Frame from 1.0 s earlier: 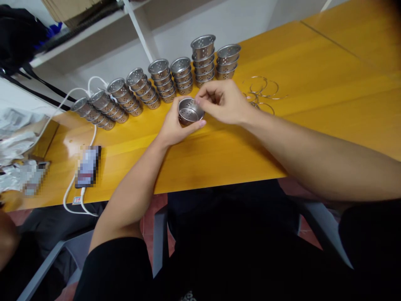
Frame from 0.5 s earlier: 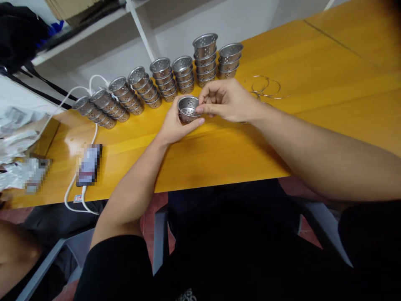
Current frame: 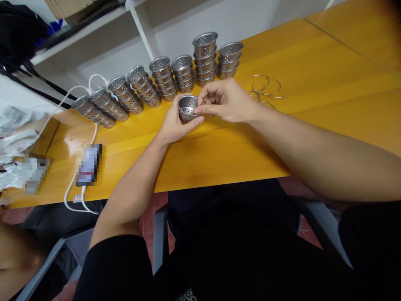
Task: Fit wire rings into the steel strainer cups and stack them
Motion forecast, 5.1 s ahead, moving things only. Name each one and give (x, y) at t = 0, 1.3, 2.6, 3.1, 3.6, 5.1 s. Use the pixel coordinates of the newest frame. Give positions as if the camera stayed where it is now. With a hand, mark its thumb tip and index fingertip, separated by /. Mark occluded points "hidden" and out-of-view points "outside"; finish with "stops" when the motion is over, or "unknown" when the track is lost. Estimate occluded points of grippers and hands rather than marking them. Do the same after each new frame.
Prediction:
perforated steel strainer cup: (189, 109) (184, 105) stops
perforated steel strainer cup: (231, 52) (231, 52) (231, 52) (231, 52) (231, 52) (254, 5)
left hand: (200, 124)/(192, 96) (194, 120)/(183, 89) (185, 118)/(177, 97) (185, 117)/(178, 97) (183, 118)/(173, 92) (188, 122)/(176, 92)
right hand: (188, 116)/(200, 107) (193, 118)/(183, 105) (191, 120)/(185, 107) (191, 121)/(183, 108) (236, 64)/(241, 38) (251, 27)/outside

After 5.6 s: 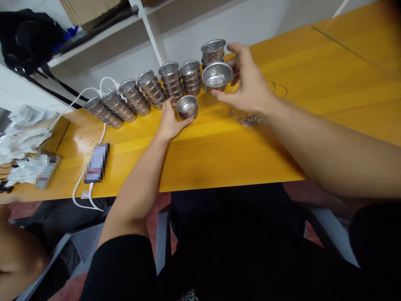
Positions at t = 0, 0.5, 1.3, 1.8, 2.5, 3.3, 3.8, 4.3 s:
perforated steel strainer cup: (217, 77) (204, 101) (198, 114) (196, 114) (196, 114) (192, 110) (197, 114) (200, 116)
thin wire ring: hidden hidden hidden hidden (237, 97) (215, 103) (203, 110) (202, 114)
left hand: (192, 122)/(174, 96) (194, 118)/(181, 91) (202, 128)/(195, 106) (201, 128)/(194, 106) (202, 127)/(196, 104) (204, 125)/(194, 96) (206, 127)/(197, 97) (210, 131)/(199, 98)
right hand: (208, 99)/(218, 48) (196, 119)/(199, 81) (231, 105)/(230, 99) (245, 107)/(245, 109) (240, 92)/(233, 94) (198, 97)/(207, 98) (190, 106)/(203, 105) (189, 108)/(201, 105)

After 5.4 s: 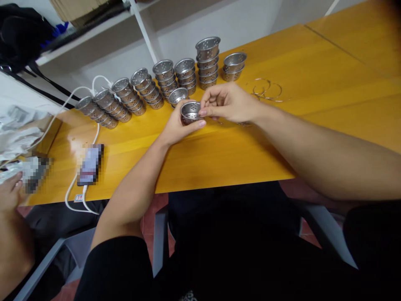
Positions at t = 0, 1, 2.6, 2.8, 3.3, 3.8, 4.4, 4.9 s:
perforated steel strainer cup: (178, 96) (178, 96) (178, 96) (178, 96) (178, 96) (183, 113) (185, 115) (187, 117)
perforated steel strainer cup: (191, 114) (190, 112) (164, 92) (167, 93) (173, 96) (178, 103) (185, 104) (189, 105)
left hand: (200, 128)/(195, 104) (197, 126)/(189, 99) (172, 103)/(157, 82) (175, 102)/(162, 84) (180, 107)/(170, 86) (184, 120)/(175, 92) (191, 122)/(180, 90) (193, 125)/(183, 90)
right hand: (196, 120)/(202, 111) (195, 110)/(197, 105) (196, 119)/(189, 93) (194, 125)/(183, 94) (191, 126)/(183, 96) (191, 126)/(179, 101) (185, 124)/(178, 106) (185, 123)/(183, 115)

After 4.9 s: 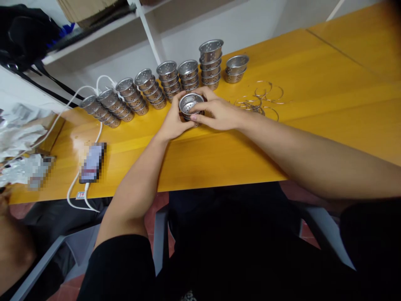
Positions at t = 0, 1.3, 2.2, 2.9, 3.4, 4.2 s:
perforated steel strainer cup: (190, 117) (182, 107) (179, 107) stops
perforated steel strainer cup: (191, 105) (181, 97) stops
perforated steel strainer cup: (237, 64) (237, 64) (255, 30) (206, 115) (204, 116) (198, 115)
thin wire ring: hidden hidden hidden hidden (242, 114) (237, 81)
left hand: (194, 125)/(186, 90) (190, 116)/(172, 91) (183, 106)/(166, 77) (209, 130)/(204, 103) (209, 131)/(204, 104) (209, 133)/(200, 103)
right hand: (187, 123)/(186, 116) (235, 78)/(239, 72) (248, 61)/(260, 13) (249, 120)/(246, 114) (252, 111)/(247, 118) (235, 76)/(227, 77)

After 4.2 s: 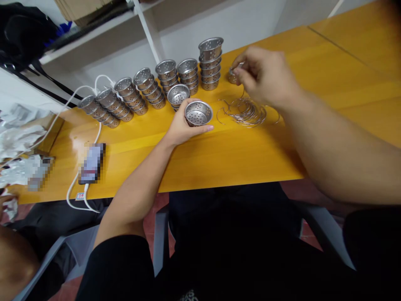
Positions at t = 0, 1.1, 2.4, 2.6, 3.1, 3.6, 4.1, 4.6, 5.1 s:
perforated steel strainer cup: (198, 115) (198, 112) (199, 114) (198, 114) (199, 113) (199, 111) (198, 111) (190, 104) (167, 88)
thin wire ring: (237, 79) (218, 98) (202, 111) (200, 112) (200, 111) hidden hidden hidden hidden
left hand: (208, 133)/(200, 103) (210, 125)/(198, 95) (210, 125)/(202, 104) (209, 127)/(202, 104) (209, 126)/(201, 102) (207, 125)/(197, 97) (207, 124)/(199, 93) (198, 120)/(186, 88) (177, 99)/(156, 76)
right hand: (235, 75)/(227, 76) (206, 97)/(217, 95) (196, 116)/(205, 108) (200, 122)/(210, 108) (199, 122)/(209, 110) (204, 109)/(205, 106) (206, 121)/(196, 117) (207, 102)/(201, 96) (201, 110)/(199, 97)

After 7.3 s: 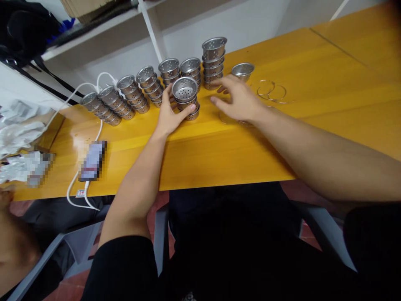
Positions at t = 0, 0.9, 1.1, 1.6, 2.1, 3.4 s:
perforated steel strainer cup: (192, 110) (186, 103) (183, 102) (181, 100) stops
perforated steel strainer cup: (188, 103) (184, 97) (180, 95) stops
perforated steel strainer cup: (185, 90) (181, 85) (176, 83) stops
perforated steel strainer cup: (242, 71) (243, 78) (244, 74) (214, 85) (197, 110) (198, 111)
perforated steel strainer cup: (192, 116) (188, 110) (185, 108) hidden hidden hidden
left hand: (192, 110)/(176, 82) (189, 112)/(171, 90) (183, 107)/(169, 93) (198, 112)/(189, 90) (206, 124)/(197, 97) (201, 127)/(197, 101)
right hand: (208, 99)/(205, 83) (245, 84)/(244, 80) (244, 78)/(243, 76) (214, 96)/(206, 89) (229, 96)/(225, 91) (250, 86)/(243, 89)

